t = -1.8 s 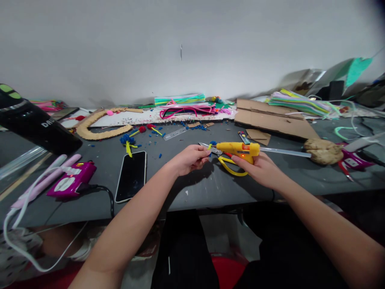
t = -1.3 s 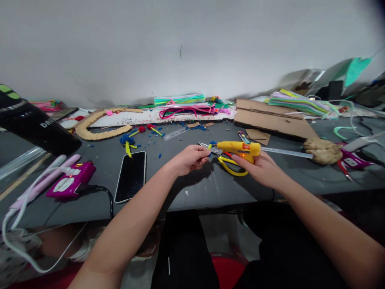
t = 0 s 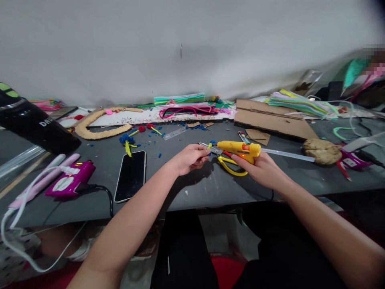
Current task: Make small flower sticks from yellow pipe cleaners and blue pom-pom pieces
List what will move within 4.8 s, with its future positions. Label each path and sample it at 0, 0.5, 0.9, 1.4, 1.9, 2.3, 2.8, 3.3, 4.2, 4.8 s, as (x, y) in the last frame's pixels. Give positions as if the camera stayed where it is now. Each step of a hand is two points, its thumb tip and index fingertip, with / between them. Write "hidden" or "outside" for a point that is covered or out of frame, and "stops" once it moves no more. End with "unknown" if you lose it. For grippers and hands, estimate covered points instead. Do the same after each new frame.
yellow hot glue gun: (243, 149) (246, 148) (263, 142) (262, 147) stops
yellow pipe cleaner stick with blue flower head: (211, 145) (210, 142) (207, 138) (208, 138) (213, 140) (217, 143) (216, 145) (216, 145) (215, 144) (217, 148)
left hand: (212, 152)/(206, 157) (212, 148)/(204, 153) (209, 146)/(205, 149) (211, 147)/(204, 151) (216, 147)/(208, 154) (220, 150)/(212, 159) (218, 152)/(218, 159) (222, 153)/(216, 160) (218, 149)/(218, 156) (217, 151)/(215, 160)
right hand: (233, 159)/(228, 155) (236, 158)/(229, 152) (255, 152)/(259, 157) (256, 161)/(262, 159) (261, 175)/(274, 183) (216, 155)/(222, 158) (220, 156)/(220, 155) (222, 153)/(221, 156) (227, 151)/(226, 153) (224, 149)/(225, 150)

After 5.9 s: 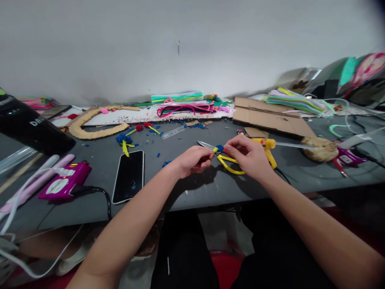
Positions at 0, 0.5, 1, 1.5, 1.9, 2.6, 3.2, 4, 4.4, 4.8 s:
left hand: (216, 154)/(211, 160) (216, 153)/(212, 159) (216, 154)/(210, 160) (213, 153)/(207, 158) (213, 152)/(207, 157) (214, 153)/(206, 159) (213, 154)/(206, 161) (217, 149)/(214, 159) (218, 149)/(216, 159) (215, 145)/(214, 154)

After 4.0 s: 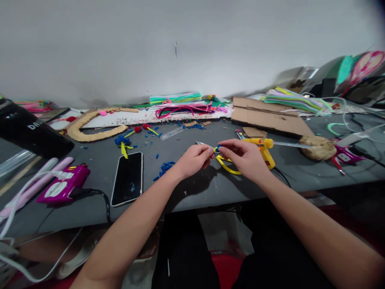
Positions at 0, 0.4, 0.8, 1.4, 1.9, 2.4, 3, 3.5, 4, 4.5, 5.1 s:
yellow pipe cleaner stick with blue flower head: (216, 149) (216, 149) (215, 143) (216, 143) (216, 145) (213, 145) (215, 152) (215, 149) (216, 152) (216, 151) (179, 127)
left hand: (215, 150)/(213, 160) (216, 150)/(214, 160) (213, 145)/(212, 155) (214, 147)/(213, 156) (215, 148)/(213, 157) (212, 147)/(207, 155) (214, 153)/(208, 161) (214, 149)/(210, 160) (216, 151)/(212, 162) (217, 151)/(212, 161) (180, 128)/(180, 137)
right hand: (220, 151)/(218, 146) (220, 149)/(218, 147) (220, 146)/(219, 151) (219, 147)/(218, 150) (219, 148)/(219, 151) (223, 147)/(225, 149) (221, 152)/(217, 150) (221, 151)/(219, 148) (217, 153)/(216, 150) (219, 153)/(217, 149) (199, 166)/(199, 168)

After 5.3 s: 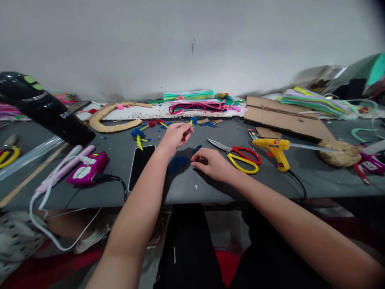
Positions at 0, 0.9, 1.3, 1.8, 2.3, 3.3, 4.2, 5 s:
yellow hot glue gun: (274, 147) (274, 147) (274, 147) (274, 147) (274, 147) (272, 145) (258, 150) (258, 150)
yellow pipe cleaner stick with blue flower head: (192, 122) (202, 127) (213, 133) (225, 137) (226, 137) (225, 138) (225, 141) (225, 141)
small blue fuzzy piece: (194, 168) (220, 145) (227, 148) hidden hidden hidden hidden hidden
left hand: (192, 124)/(191, 132) (204, 131)/(203, 138) (214, 136)/(212, 144) (231, 146)/(224, 151) (231, 147)/(222, 152) (229, 148)/(220, 153) stops
right hand: (193, 164)/(192, 163) (220, 149)/(214, 143) (228, 149)/(228, 149) (228, 149)/(227, 148) (228, 147)/(226, 151) (264, 157)/(274, 159) (248, 160)/(242, 157) (248, 160)/(242, 157)

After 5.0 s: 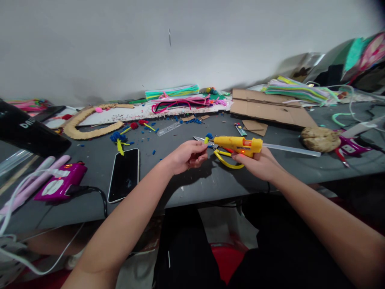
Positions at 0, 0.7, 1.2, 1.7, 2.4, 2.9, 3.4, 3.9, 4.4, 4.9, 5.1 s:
yellow hot glue gun: (242, 144) (243, 143) (243, 143) (243, 143) (248, 143) (259, 136) stops
right hand: (233, 156)/(227, 153) (234, 155)/(229, 154) (234, 156)/(229, 155) (235, 155)/(229, 153) (239, 154)/(232, 148) (250, 143)/(255, 145) (260, 153)/(269, 150) (226, 156)/(221, 154) (212, 149)/(213, 151) (217, 145)/(217, 147) (218, 144)/(219, 146)

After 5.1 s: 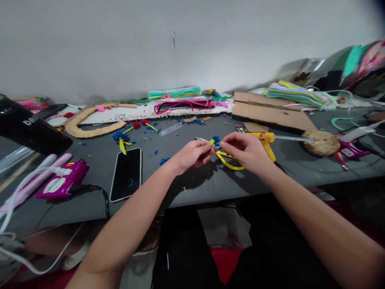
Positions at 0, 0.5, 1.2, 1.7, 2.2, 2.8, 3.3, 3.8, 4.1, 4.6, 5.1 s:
yellow pipe cleaner stick with blue flower head: (214, 141) (215, 143) (216, 146) (217, 150) (217, 151) (217, 149) (217, 151) (216, 146) stops
left hand: (215, 144)/(213, 154) (216, 147)/(213, 157) (217, 150)/(212, 160) (214, 155)/(207, 160) (215, 154)/(205, 160) (213, 152)/(205, 158) (214, 154)/(203, 160) (212, 148)/(204, 155) (215, 151)/(205, 158) stops
right hand: (221, 145)/(222, 147) (220, 146)/(221, 146) (220, 146)/(223, 147) (221, 150)/(222, 153) (221, 151)/(223, 155) (222, 150)/(224, 155) (221, 151)/(226, 158) (230, 142)/(228, 141) (221, 148)/(217, 145) (225, 142)/(219, 147) (221, 146)/(217, 146)

